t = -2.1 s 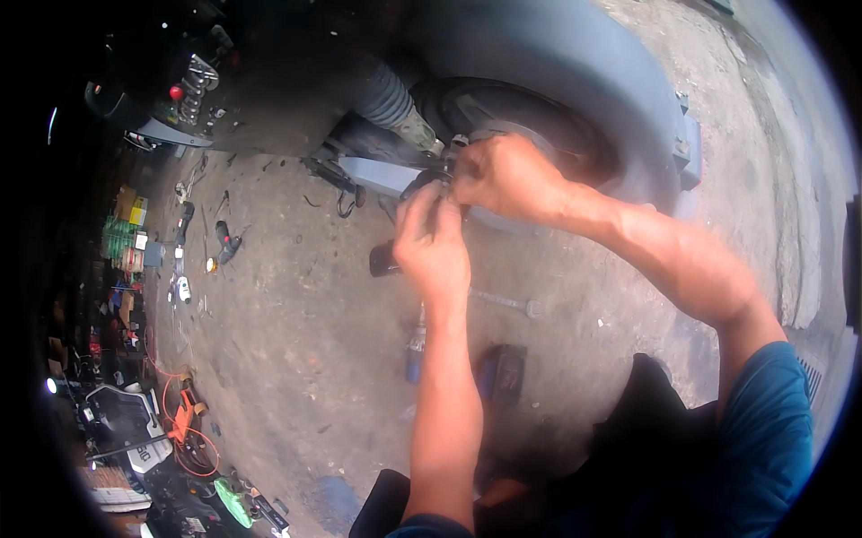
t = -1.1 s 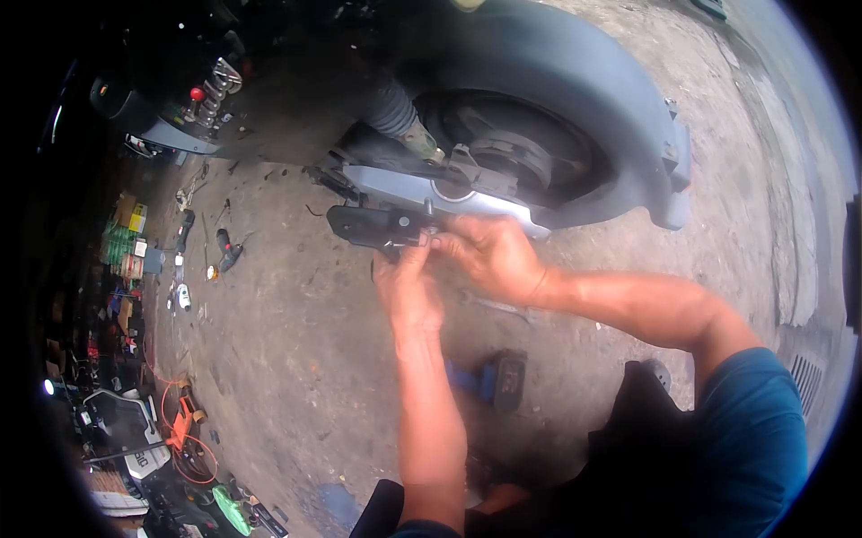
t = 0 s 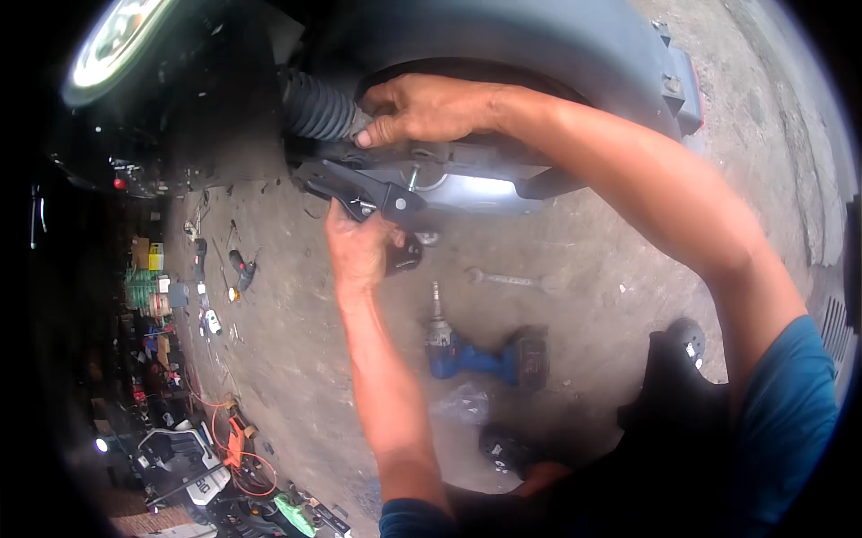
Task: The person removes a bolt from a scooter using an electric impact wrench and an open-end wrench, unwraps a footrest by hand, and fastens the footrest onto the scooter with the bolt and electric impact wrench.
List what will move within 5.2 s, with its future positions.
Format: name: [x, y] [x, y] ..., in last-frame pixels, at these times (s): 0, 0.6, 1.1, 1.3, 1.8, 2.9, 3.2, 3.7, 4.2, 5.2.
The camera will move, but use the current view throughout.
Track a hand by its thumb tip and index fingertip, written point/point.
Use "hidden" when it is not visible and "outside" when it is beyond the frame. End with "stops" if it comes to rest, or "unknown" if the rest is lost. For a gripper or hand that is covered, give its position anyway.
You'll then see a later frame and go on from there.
black metal footrest: [366, 192] [371, 178] [374, 179] [375, 178] [391, 179] [396, 174] [374, 177] [366, 162] [385, 191] [400, 157]
silver bolt: [412, 180] [416, 169] [418, 166] [418, 165] hidden hidden [422, 163] hidden hidden [416, 175]
left hand: [398, 200]/[377, 178] [403, 189]/[382, 168] [403, 189]/[381, 167] [405, 189]/[380, 163] [414, 188]/[387, 158] [419, 181]/[380, 147] [414, 170]/[363, 149] [406, 187]/[366, 160] [408, 186]/[370, 157] [390, 191]/[364, 157]
right hand: [358, 144]/[370, 112] [375, 133]/[388, 115] [379, 135]/[392, 91] [382, 131]/[394, 108] [386, 132]/[403, 116] [366, 128]/[389, 116] [359, 128]/[382, 112] [412, 179]/[408, 148] [414, 202]/[399, 144] [401, 113]/[382, 124]

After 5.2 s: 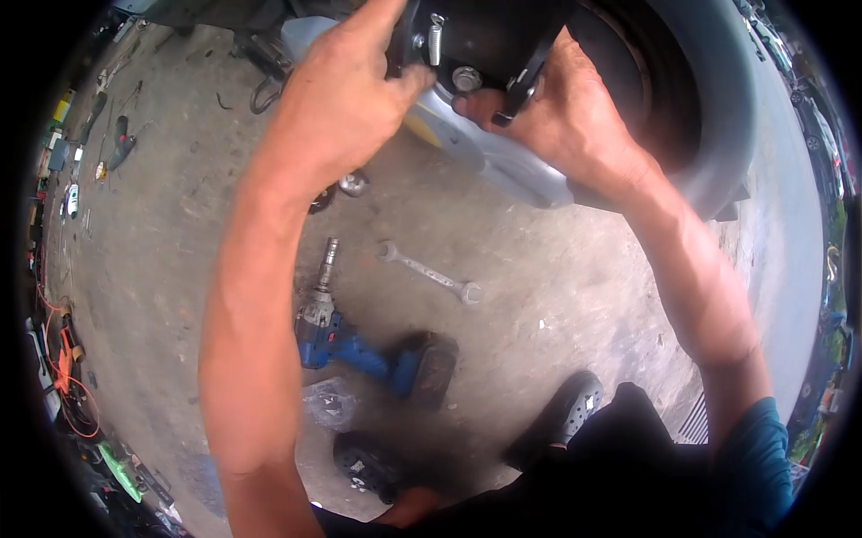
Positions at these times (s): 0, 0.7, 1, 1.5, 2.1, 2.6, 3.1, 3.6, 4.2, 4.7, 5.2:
black metal footrest: [482, 40] [461, 8] [453, 7] [463, 54] outside outside [443, 45] [439, 63] [430, 50] [446, 45] [435, 58]
silver bolt: [466, 79] [466, 77] [477, 78] hidden hidden hidden [487, 63] hidden hidden hidden hidden
left hand: [436, 70]/[444, 2] [480, 108]/[430, 88] [481, 75]/[472, 87] [460, 102]/[450, 89] [453, 110]/[445, 92] [463, 101]/[443, 82] [471, 72]/[463, 95] [469, 92]/[465, 108] [463, 90]/[465, 111] [464, 83]/[476, 106] [471, 90]/[464, 116]
right hand: [529, 0]/outside [501, 89]/outside [510, 97]/outside [555, 157]/[563, 71] [509, 102]/[529, 17] [560, 70]/[565, 24] [586, 75]/[565, 45] outside outside outside outside

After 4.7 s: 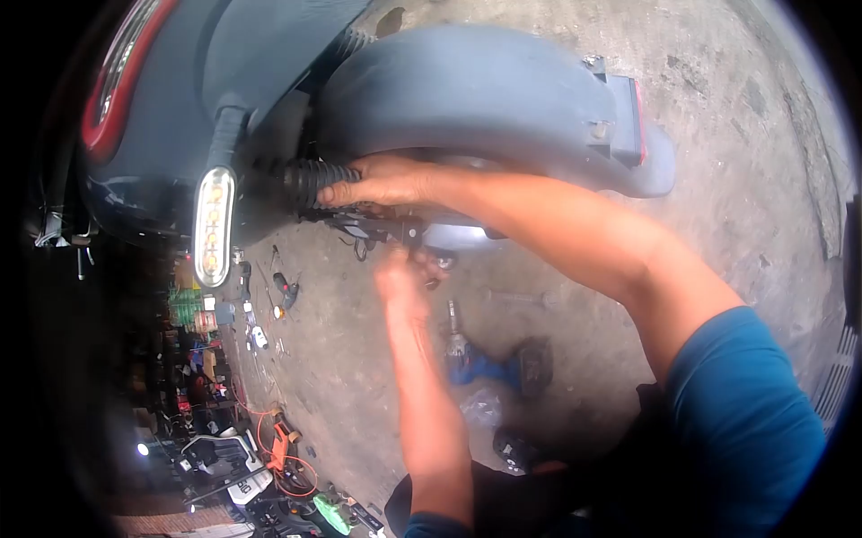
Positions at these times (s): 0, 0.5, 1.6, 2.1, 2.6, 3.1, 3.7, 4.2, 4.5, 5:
right hand: [319, 203]/[339, 202] [308, 198]/[333, 197] [334, 215]/[352, 174] [336, 212]/[351, 181] [336, 218]/[346, 186] [337, 212]/[346, 181] [336, 217]/[349, 193] [346, 241]/[361, 218] [347, 238]/[358, 214] [355, 230]/[364, 206]

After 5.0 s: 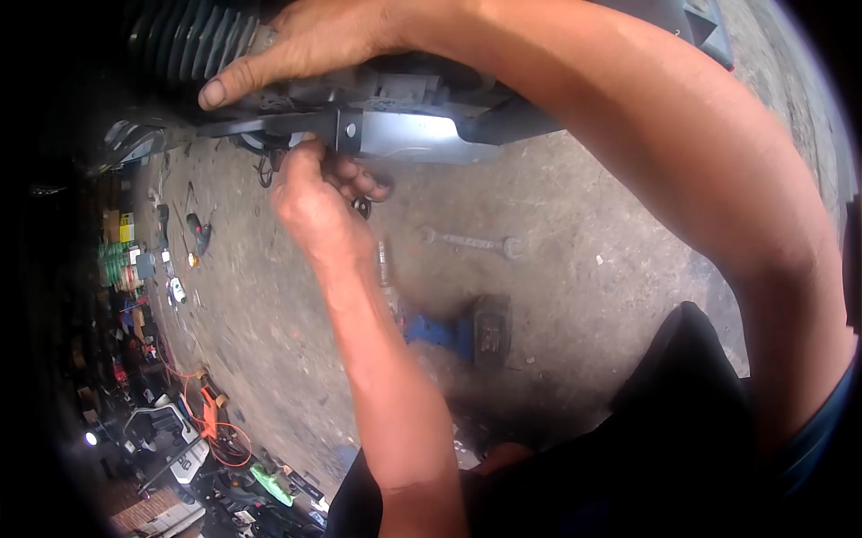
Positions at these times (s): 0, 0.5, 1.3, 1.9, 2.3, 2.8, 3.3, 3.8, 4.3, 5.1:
black metal footrest: [290, 126] [284, 133] [308, 125] [302, 118] [299, 127] [306, 124] [311, 124] [314, 126] [310, 129] [299, 128]
silver bolt: [331, 97] [331, 97] [297, 138] [299, 141] hidden hidden hidden hidden hidden hidden
right hand: [230, 106]/[264, 82] [210, 113]/[276, 93] unknown

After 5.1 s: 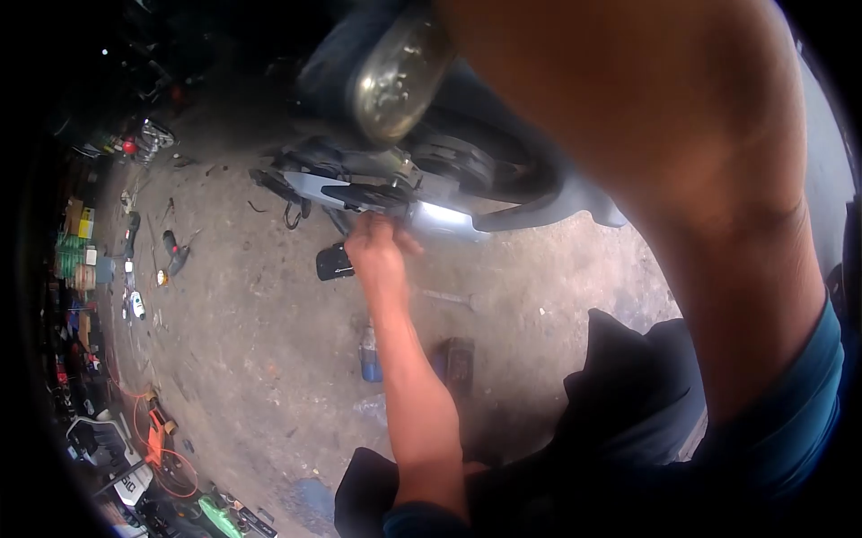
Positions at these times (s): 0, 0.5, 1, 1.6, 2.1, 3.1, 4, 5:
black metal footrest: [369, 199] [372, 199] hidden hidden [412, 198] [442, 181] [423, 183] [419, 184]
left hand: [385, 214]/[397, 209] [387, 208]/[399, 209] [403, 208]/[415, 221] [405, 216]/[414, 229] [402, 217]/[418, 220] [410, 219]/[410, 224] [398, 213]/[421, 216] [409, 215]/[413, 227]
right hand: [596, 104]/[539, 53] [616, 94]/[564, 43] [628, 123]/[585, 66] [629, 159]/[590, 94] [429, 54]/[400, 12] outside unknown

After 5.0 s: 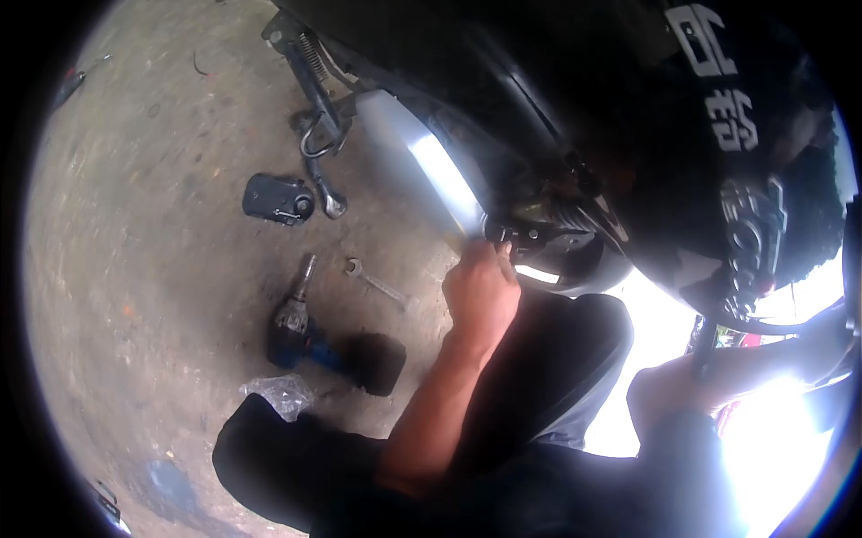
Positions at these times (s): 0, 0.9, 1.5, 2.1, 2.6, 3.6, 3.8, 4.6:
black metal footrest: [536, 229] [547, 234] [526, 218] [551, 240] [518, 253] [460, 224] [466, 229] [486, 207]
silver bolt: [501, 241] hidden hidden hidden [505, 213] [490, 204] [493, 209] [502, 209]
left hand: [504, 245]/[495, 255] [506, 244]/[492, 202] [496, 232]/[482, 198] [482, 235]/[476, 218] [486, 241]/[479, 222] [470, 232]/[458, 216] [473, 225]/[464, 213] [478, 229]/[482, 211]
right hand: [819, 261]/[830, 245] [837, 253]/[850, 245] [710, 328]/[744, 316] [582, 302]/[605, 258] [540, 315]/[564, 293] [528, 231]/[545, 200] [529, 232]/[543, 204] [535, 229]/[549, 198]

